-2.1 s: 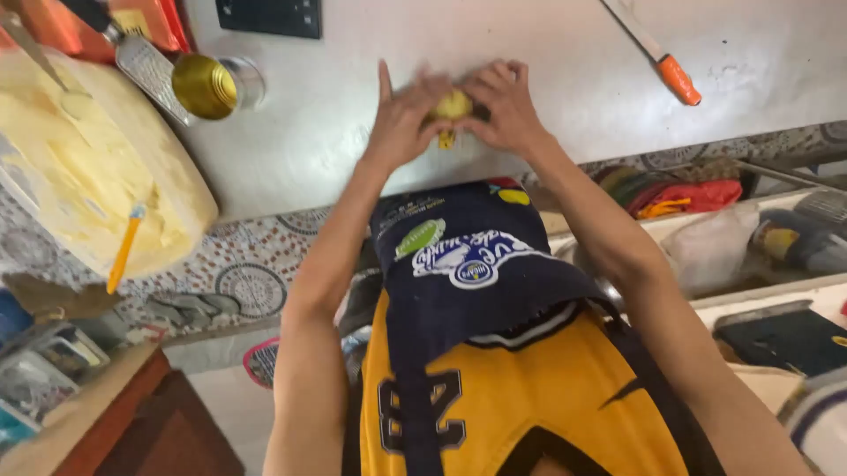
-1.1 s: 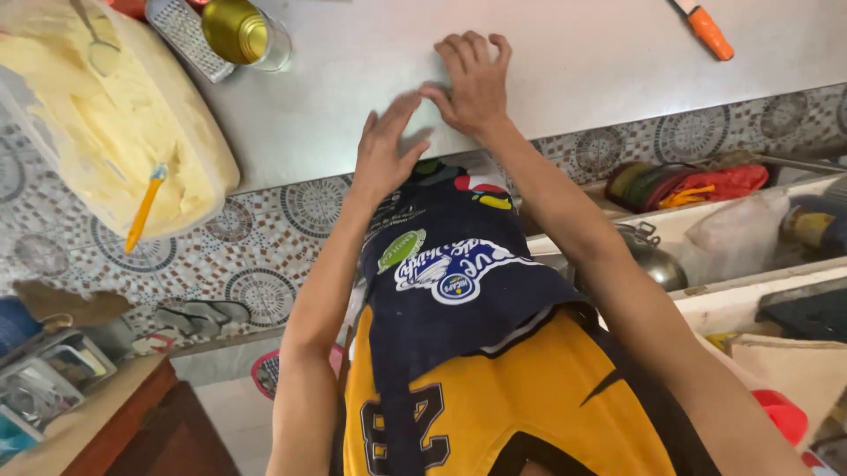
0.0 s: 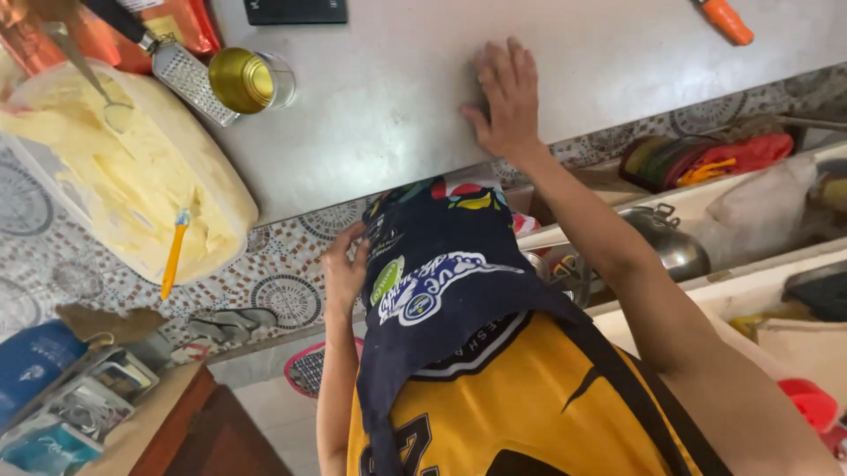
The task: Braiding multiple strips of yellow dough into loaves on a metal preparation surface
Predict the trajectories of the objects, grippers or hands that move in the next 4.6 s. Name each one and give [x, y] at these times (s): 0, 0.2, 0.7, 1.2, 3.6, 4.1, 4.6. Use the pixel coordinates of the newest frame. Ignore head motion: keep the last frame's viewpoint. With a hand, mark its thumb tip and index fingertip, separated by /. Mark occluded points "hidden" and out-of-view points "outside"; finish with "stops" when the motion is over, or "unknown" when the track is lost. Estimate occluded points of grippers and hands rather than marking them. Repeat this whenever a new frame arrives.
yellow dough piece with dark filling: hidden hidden hidden outside [503, 13] outside [513, 1]
left hand: [364, 241]/[363, 225] [383, 211]/[383, 191] [511, 57]/[518, 28] outside [563, 113]/[555, 72] [577, 95]/[554, 53] outside
right hand: [470, 96]/[481, 48] [510, 76]/[544, 10] [505, 95]/[500, 60] unknown

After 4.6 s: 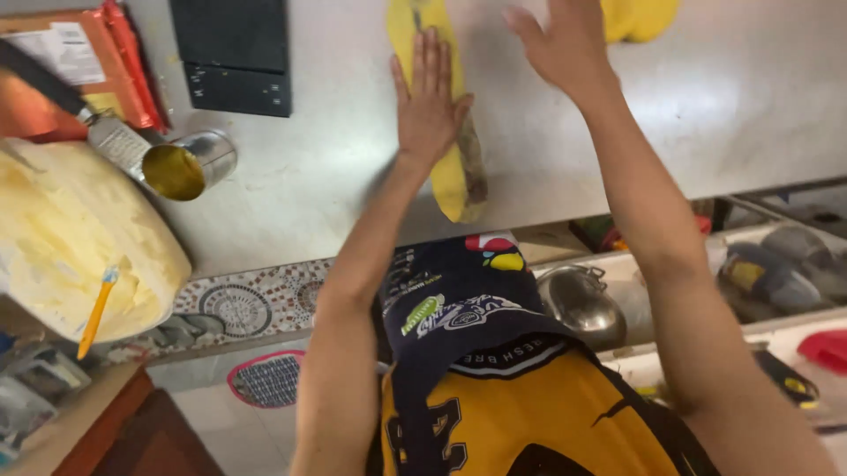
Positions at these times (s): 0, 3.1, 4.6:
yellow dough piece with dark filling: [447, 112] [451, 139] [414, 25]
left hand: [471, 93]/[442, 40] [461, 201]/[463, 195] unknown

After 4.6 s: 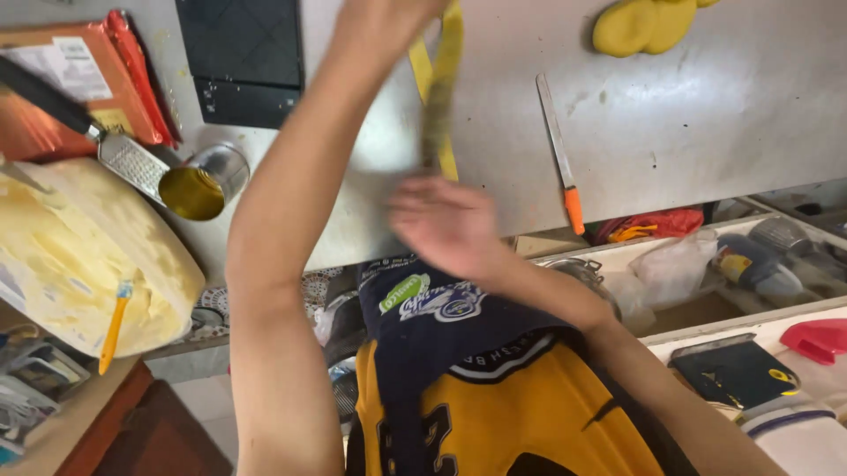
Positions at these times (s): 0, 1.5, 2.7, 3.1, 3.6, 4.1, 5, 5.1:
yellow dough piece with dark filling: [439, 86] [415, 63] [433, 65] [437, 67] [421, 86] [426, 94] [426, 102] [428, 106]
right hand: [436, 184]/[425, 178] [367, 161]/[357, 144] [360, 169]/[347, 172] [550, 46]/[549, 40] [446, 140]/[444, 136] [411, 156]/[413, 154] [448, 154]/[455, 127] [496, 133]/[507, 103]

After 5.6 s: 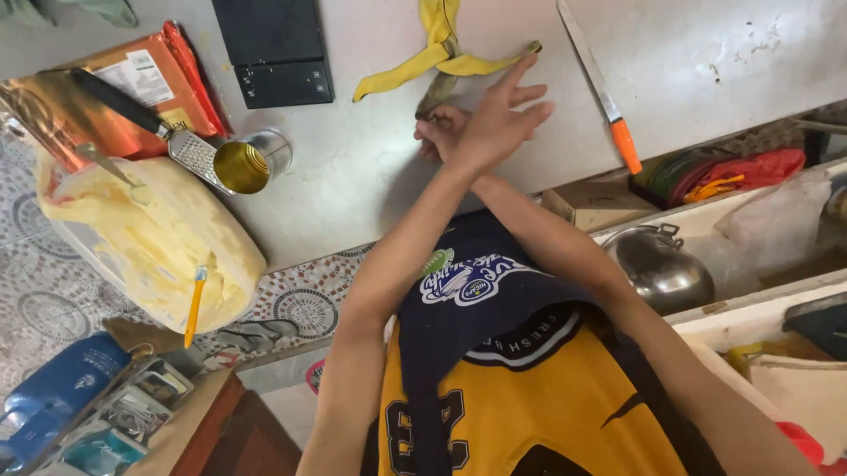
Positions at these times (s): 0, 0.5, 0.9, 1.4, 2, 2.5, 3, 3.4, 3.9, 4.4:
left hand: [533, 100]/[522, 63] [430, 127]/[424, 125] [449, 189]/[439, 165] [412, 245]/[383, 208] [506, 280]/[452, 239] [502, 189]/[456, 159] [453, 211]/[410, 173] [392, 250]/[342, 229] [393, 248]/[339, 236] [406, 244]/[358, 233]
right hand: [424, 119]/[427, 126] [428, 90]/[430, 93] [469, 162]/[466, 108] [439, 266]/[462, 208] [495, 242]/[514, 162] [528, 247]/[556, 155] [463, 271]/[476, 189] [390, 317]/[395, 256] [382, 321]/[386, 267] [387, 311]/[394, 263]

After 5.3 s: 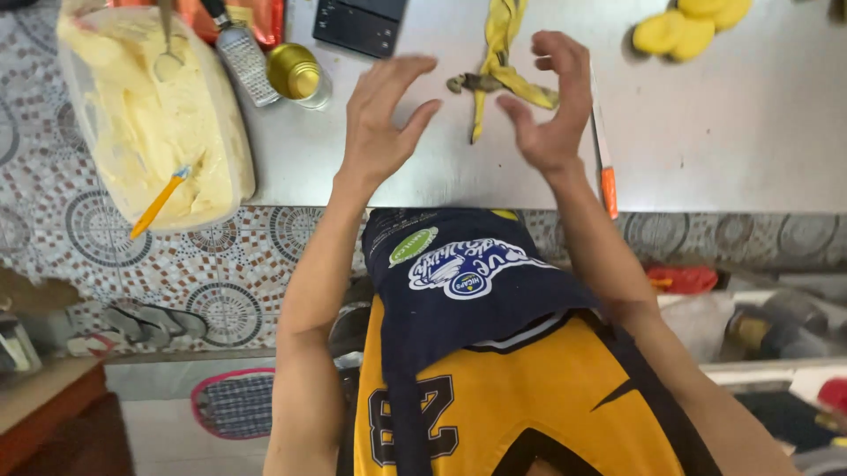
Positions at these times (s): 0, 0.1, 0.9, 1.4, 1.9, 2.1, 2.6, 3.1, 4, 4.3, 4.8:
yellow dough piece with dark filling: [496, 59] [496, 59] [503, 43] [504, 65] [498, 64] [501, 67] [497, 62] [493, 75] [510, 33] stops
left hand: [446, 104]/[440, 71] [442, 132]/[442, 111] [536, 106]/[532, 94] [495, 89]/[487, 82] [469, 125]/[468, 105] [448, 130]/[453, 124] [484, 105]/[487, 99] [484, 120]/[489, 108] [500, 3]/outside outside [521, 2]/outside
right hand: [500, 98]/[537, 46] [530, 96]/[555, 61] [504, 128]/[507, 122] [491, 121]/[496, 120] [471, 98]/[471, 93] [466, 107]/[458, 104] [512, 108]/[516, 102] [492, 135]/[502, 110] [536, 31]/[548, 14] outside outside

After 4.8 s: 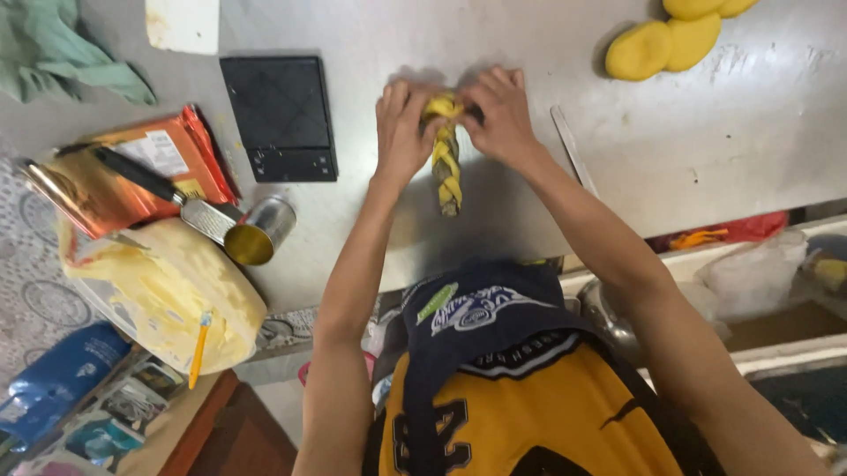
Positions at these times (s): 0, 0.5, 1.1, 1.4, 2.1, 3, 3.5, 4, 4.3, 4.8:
yellow dough piece with dark filling: [445, 145] [446, 155] [447, 183] [450, 188] [450, 217] [432, 235] [482, 238] [479, 198] [493, 202] [499, 193]
left hand: [445, 113]/[441, 87] [445, 150]/[439, 111] [451, 185]/[445, 150] [455, 200]/[448, 168] [452, 229]/[446, 195] [383, 303]/[373, 280] [373, 321]/[374, 306] [369, 322]/[367, 304] [378, 317]/[375, 299] [360, 329]/[355, 309]
right hand: [446, 120]/[457, 99] [450, 156]/[447, 116] [449, 198]/[446, 153] [449, 215]/[450, 174] [443, 246]/[450, 204] [405, 241]/[425, 197] [462, 252]/[485, 227] [464, 196]/[479, 173] [485, 216]/[490, 184] [487, 185]/[500, 182]

